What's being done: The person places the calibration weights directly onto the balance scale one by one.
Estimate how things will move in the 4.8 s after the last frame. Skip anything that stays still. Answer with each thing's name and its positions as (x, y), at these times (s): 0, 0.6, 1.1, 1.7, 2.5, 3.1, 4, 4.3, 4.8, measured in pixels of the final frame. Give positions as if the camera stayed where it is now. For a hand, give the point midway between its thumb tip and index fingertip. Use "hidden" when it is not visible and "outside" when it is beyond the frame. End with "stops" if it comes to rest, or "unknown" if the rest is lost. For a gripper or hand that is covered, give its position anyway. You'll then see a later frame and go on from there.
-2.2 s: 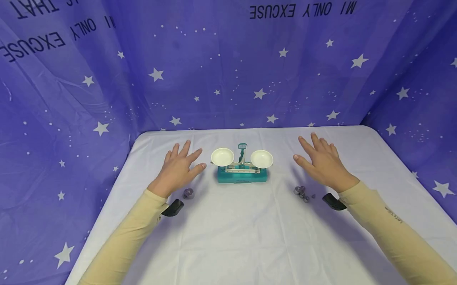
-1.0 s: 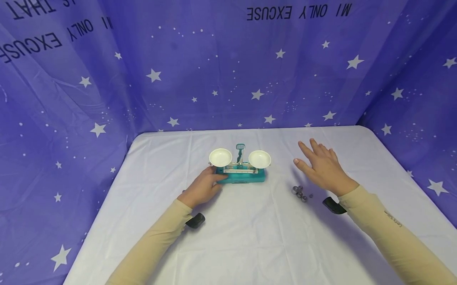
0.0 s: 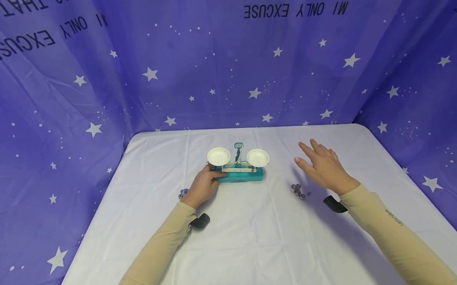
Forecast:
large steel calibration weight: (293, 188) (293, 188) (293, 188) (292, 189) (292, 187) (290, 172) (270, 153) (259, 154) (254, 156)
right hand: (297, 151) (301, 160) (296, 180) (293, 187) (293, 184) (293, 169) (270, 150) (259, 150) (253, 153)

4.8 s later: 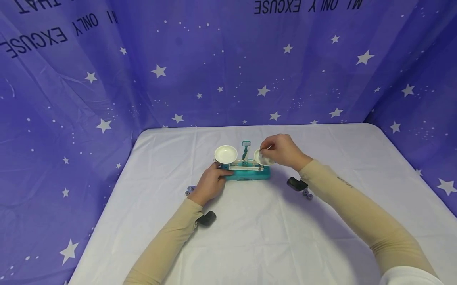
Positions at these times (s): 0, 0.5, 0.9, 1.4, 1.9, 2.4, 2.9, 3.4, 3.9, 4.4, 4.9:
right hand: (261, 152) (260, 154) (259, 155) (260, 154) (279, 150) (308, 160) (312, 177) (310, 184) (307, 186) (307, 186) (309, 182)

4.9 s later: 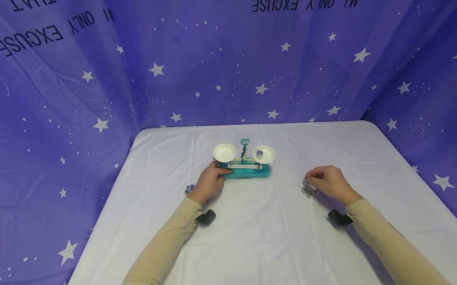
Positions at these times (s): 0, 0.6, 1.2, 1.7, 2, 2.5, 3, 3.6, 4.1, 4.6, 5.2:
medium steel calibration weight: (306, 180) (300, 156) (273, 146) (263, 148) (261, 149) stops
right hand: (308, 179) (301, 155) (273, 144) (263, 145) (261, 146) (259, 148) (259, 149) (273, 144) (311, 163) (317, 187) (315, 191)

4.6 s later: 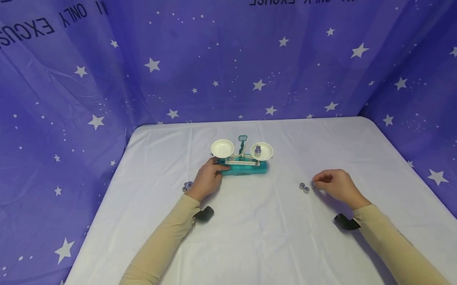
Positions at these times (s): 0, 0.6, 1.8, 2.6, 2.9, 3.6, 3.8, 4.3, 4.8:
tiny steel calibration weight: (313, 187) (312, 187) (292, 164) (271, 146) (265, 148) (261, 149) stops
right hand: (314, 183) (312, 188) (293, 164) (273, 146) (267, 147) (262, 149) stops

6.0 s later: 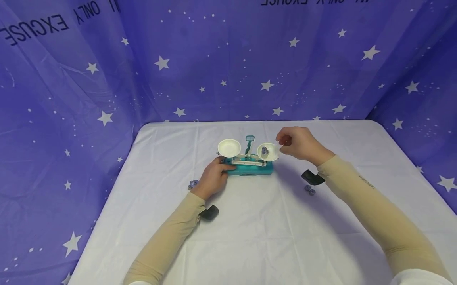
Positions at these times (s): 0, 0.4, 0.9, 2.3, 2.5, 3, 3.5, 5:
small steel calibration weight: (312, 192) (312, 192) (312, 192) (312, 192) (314, 188) (310, 171) (290, 151) (267, 149)
right hand: (281, 147) (314, 163) (319, 187) (314, 191) (316, 187) (308, 169) (289, 150) (268, 147)

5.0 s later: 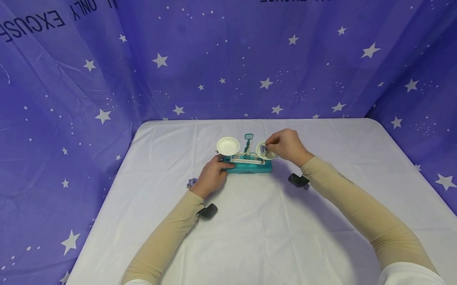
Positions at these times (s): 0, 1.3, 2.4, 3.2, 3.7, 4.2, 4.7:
small steel calibration weight: (306, 187) (306, 187) (306, 187) (307, 186) (305, 186) (305, 176) (294, 154)
right hand: (267, 146) (267, 145) (313, 175) (307, 186) (307, 185) (305, 176) (293, 153)

